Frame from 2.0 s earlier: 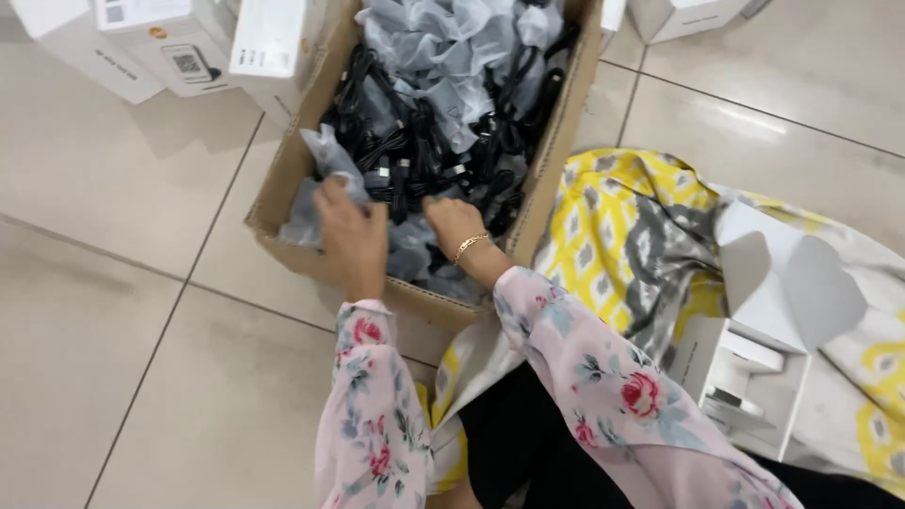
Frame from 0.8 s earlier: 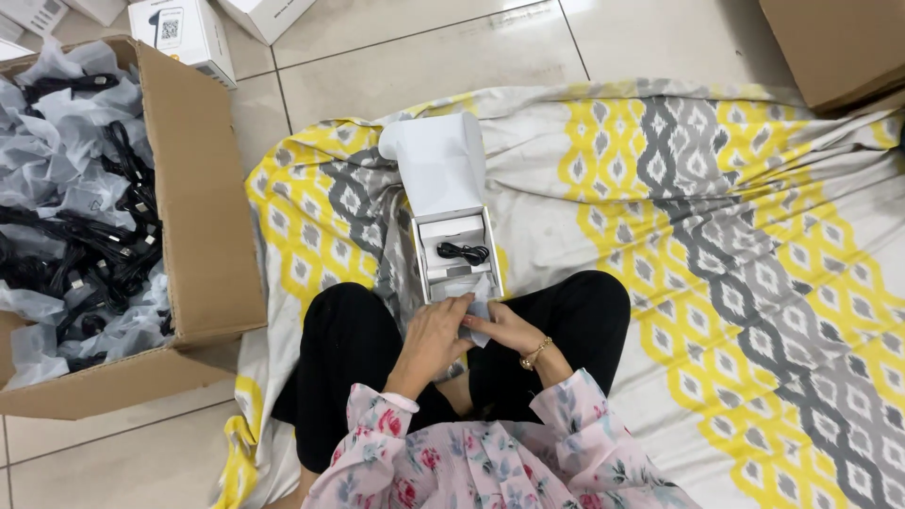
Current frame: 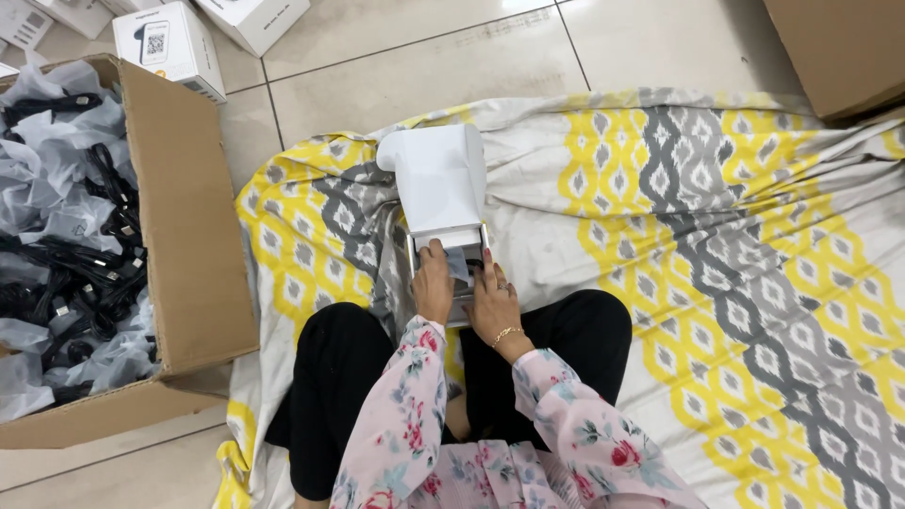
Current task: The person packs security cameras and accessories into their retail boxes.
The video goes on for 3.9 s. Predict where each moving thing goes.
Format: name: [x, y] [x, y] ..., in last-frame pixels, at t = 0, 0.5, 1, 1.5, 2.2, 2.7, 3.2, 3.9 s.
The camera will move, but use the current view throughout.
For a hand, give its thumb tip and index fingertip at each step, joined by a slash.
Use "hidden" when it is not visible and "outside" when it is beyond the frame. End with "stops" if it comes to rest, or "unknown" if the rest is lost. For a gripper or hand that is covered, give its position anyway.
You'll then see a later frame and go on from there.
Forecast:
white camera retail box: [450, 266] [450, 271] [455, 260] [447, 257] [449, 244] [442, 264] [439, 274] [824, 318]
left hand: [447, 274]/[437, 248] [452, 278]/[448, 275] [456, 286]/[452, 248] [436, 274]/[411, 245] [366, 286]/[362, 275] [438, 307]/[408, 288] [442, 321]/[416, 299] [724, 342]/[792, 299]
right hand: [466, 308]/[479, 266] [460, 311]/[497, 261] [459, 314]/[494, 254] [465, 268]/[509, 238] [505, 281]/[506, 252] [470, 286]/[481, 271] [469, 299]/[491, 280] [733, 365]/[843, 345]

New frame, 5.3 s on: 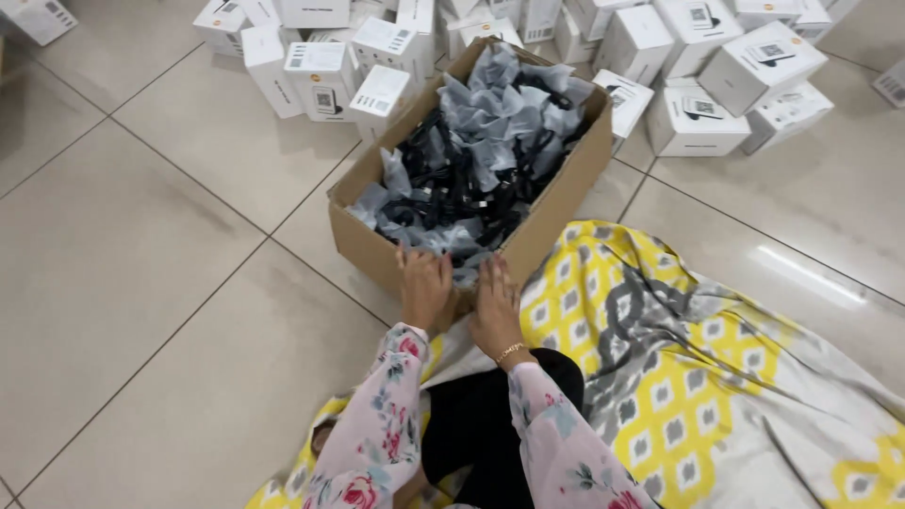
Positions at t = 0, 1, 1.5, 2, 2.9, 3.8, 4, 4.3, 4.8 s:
white camera retail box: hidden [366, 327] [447, 321] [674, 445] [656, 400] [696, 356] stops
coiled black USB cable: hidden hidden hidden hidden hidden hidden hidden [460, 133] [492, 148]
left hand: [447, 256]/[441, 266] [309, 322]/[302, 324] [394, 332]/[370, 290] [656, 444]/[679, 386] [636, 420]/[688, 385] [496, 179]/[473, 156] [505, 191]/[483, 181] [479, 138]/[464, 147] [510, 171]/[489, 157]
right hand: [475, 310]/[485, 264] [415, 326]/[451, 294] [463, 397]/[475, 362] [618, 465]/[641, 454] [638, 445]/[711, 463] [549, 210]/[556, 193] [513, 161]/[523, 148] [510, 176]/[531, 157] [511, 170]/[528, 139]

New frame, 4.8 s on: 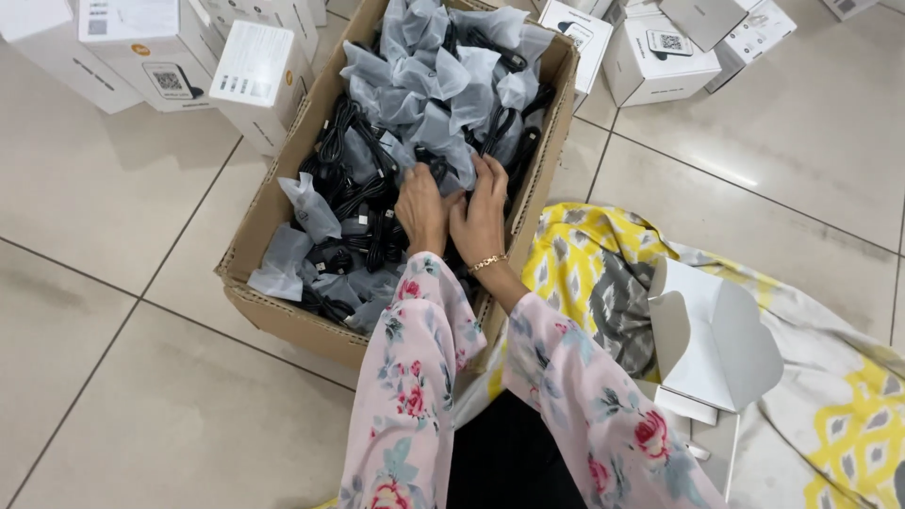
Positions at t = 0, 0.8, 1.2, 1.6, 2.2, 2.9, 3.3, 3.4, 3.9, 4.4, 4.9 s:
white camera retail box: [700, 396] [700, 396] [700, 396] [700, 396] [661, 437] [652, 427] [654, 435] [654, 433] [663, 433] [679, 427] [677, 435]
coiled black USB cable: [433, 170] outside outside outside outside outside outside outside hidden hidden hidden
plastic-wrapped power adapter: [460, 167] outside outside outside [639, 429] [654, 432] [660, 439] [655, 437] hidden hidden hidden
left hand: [459, 188]/[428, 172] [719, 488]/[736, 464] outside/[699, 496] outside [634, 445]/[630, 415] [634, 433]/[651, 409] [638, 447]/[651, 422] [648, 478]/[655, 457] [660, 415]/[653, 397] [673, 422]/[688, 385] [635, 446]/[650, 412]
right hand: [462, 198]/[480, 157] outside outside outside/[653, 505] [677, 467]/[677, 452] [663, 441]/[665, 439] [673, 444]/[680, 432] [676, 449]/[689, 435] [642, 477]/[719, 472] [633, 470]/[706, 447] [675, 450]/[694, 438]

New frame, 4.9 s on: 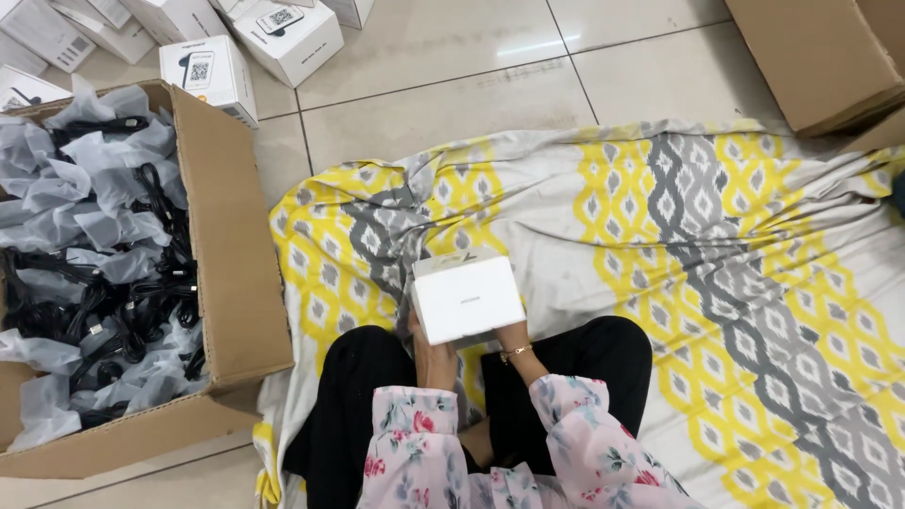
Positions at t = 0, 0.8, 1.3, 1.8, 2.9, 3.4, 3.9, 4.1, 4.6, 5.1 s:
white camera retail box: [467, 294] [453, 276] [454, 291] [449, 286] [788, 372] hidden hidden hidden hidden [763, 381]
white camera retail box: hidden hidden hidden hidden hidden hidden hidden hidden outside [254, 378]
left hand: [439, 328]/[426, 297] [391, 301]/[378, 282] [452, 324]/[407, 310] [460, 345]/[403, 311] [714, 423]/[724, 395] [232, 346]/[214, 337] [184, 372]/[178, 375] [50, 402]/[40, 398] outside [283, 459]/[249, 423]
right hand: [492, 302]/[500, 283] [510, 275]/[509, 255] [476, 304]/[491, 288] [471, 342]/[498, 285] [722, 419]/[802, 399] [412, 308]/[436, 262] [152, 399]/[133, 382] [148, 413]/[177, 390] outside [392, 359]/[408, 311]

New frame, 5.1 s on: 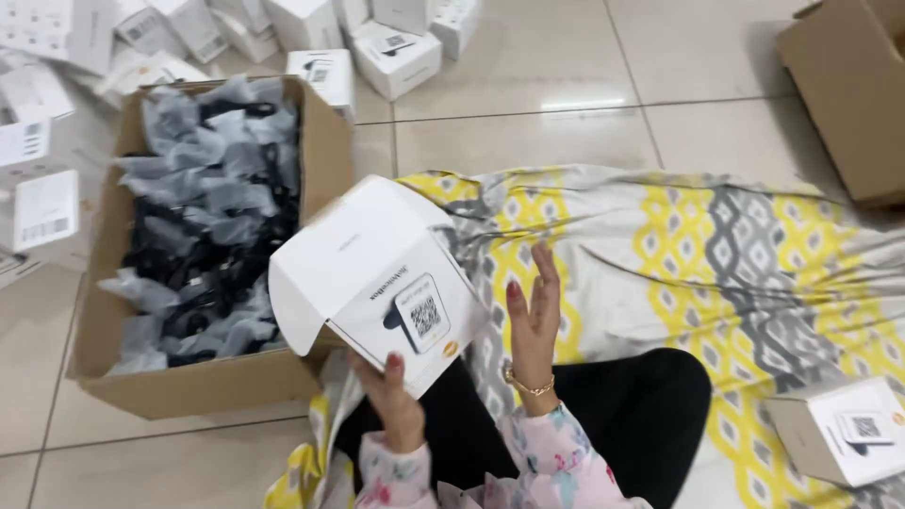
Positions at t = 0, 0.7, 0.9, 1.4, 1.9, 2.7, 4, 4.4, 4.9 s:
white camera retail box: [382, 290] [525, 301] [543, 285] [570, 285] [552, 293] [558, 288] [565, 288] [565, 288] [574, 305]
coiled black USB cable: hidden hidden hidden hidden hidden hidden [439, 272] [572, 303] [572, 303]
plastic-wrapped power adapter: hidden hidden hidden hidden hidden hidden [541, 318] [608, 336] [569, 276]
left hand: [399, 360]/[364, 332] [502, 321]/[497, 327] [514, 306]/[521, 302] [603, 251]/[576, 232] [550, 314]/[562, 273] [578, 332]/[577, 305] [430, 262]/[418, 253] [612, 331]/[606, 306] [561, 290]/[564, 260]
right hand: [509, 294]/[526, 258] [576, 296]/[583, 288] [638, 333]/[627, 335] [539, 334]/[551, 317] [524, 352]/[548, 328] [584, 334]/[582, 321] [562, 293]/[561, 294] [625, 329]/[618, 330] [613, 315]/[612, 301]

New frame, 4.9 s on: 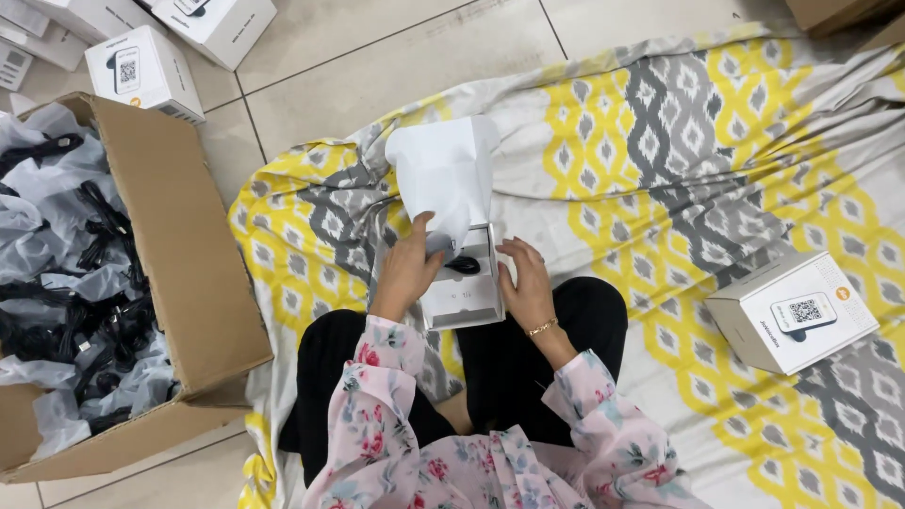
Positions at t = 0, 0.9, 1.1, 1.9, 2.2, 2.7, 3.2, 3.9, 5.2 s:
white camera retail box: [460, 266] [456, 269] [461, 271] [455, 264] [455, 264] [455, 266] [454, 251] [450, 246] [456, 268]
plastic-wrapped power adapter: [443, 238] [456, 262] [460, 265] [463, 258] [456, 257] hidden hidden hidden hidden
left hand: [439, 255]/[435, 219] [458, 280]/[444, 259] [463, 278]/[456, 264] [466, 274]/[453, 242] [461, 293]/[444, 257] [450, 251]/[438, 249] [439, 218]/[419, 208] [432, 185]/[403, 165] [430, 288]/[415, 280]
right hand: [505, 265]/[500, 250] [469, 263]/[474, 226] [467, 280]/[478, 232] [479, 299]/[487, 277] [476, 291]/[492, 268] [474, 282]/[506, 237] [464, 279]/[491, 218] [470, 270]/[493, 215] [477, 275]/[498, 257]

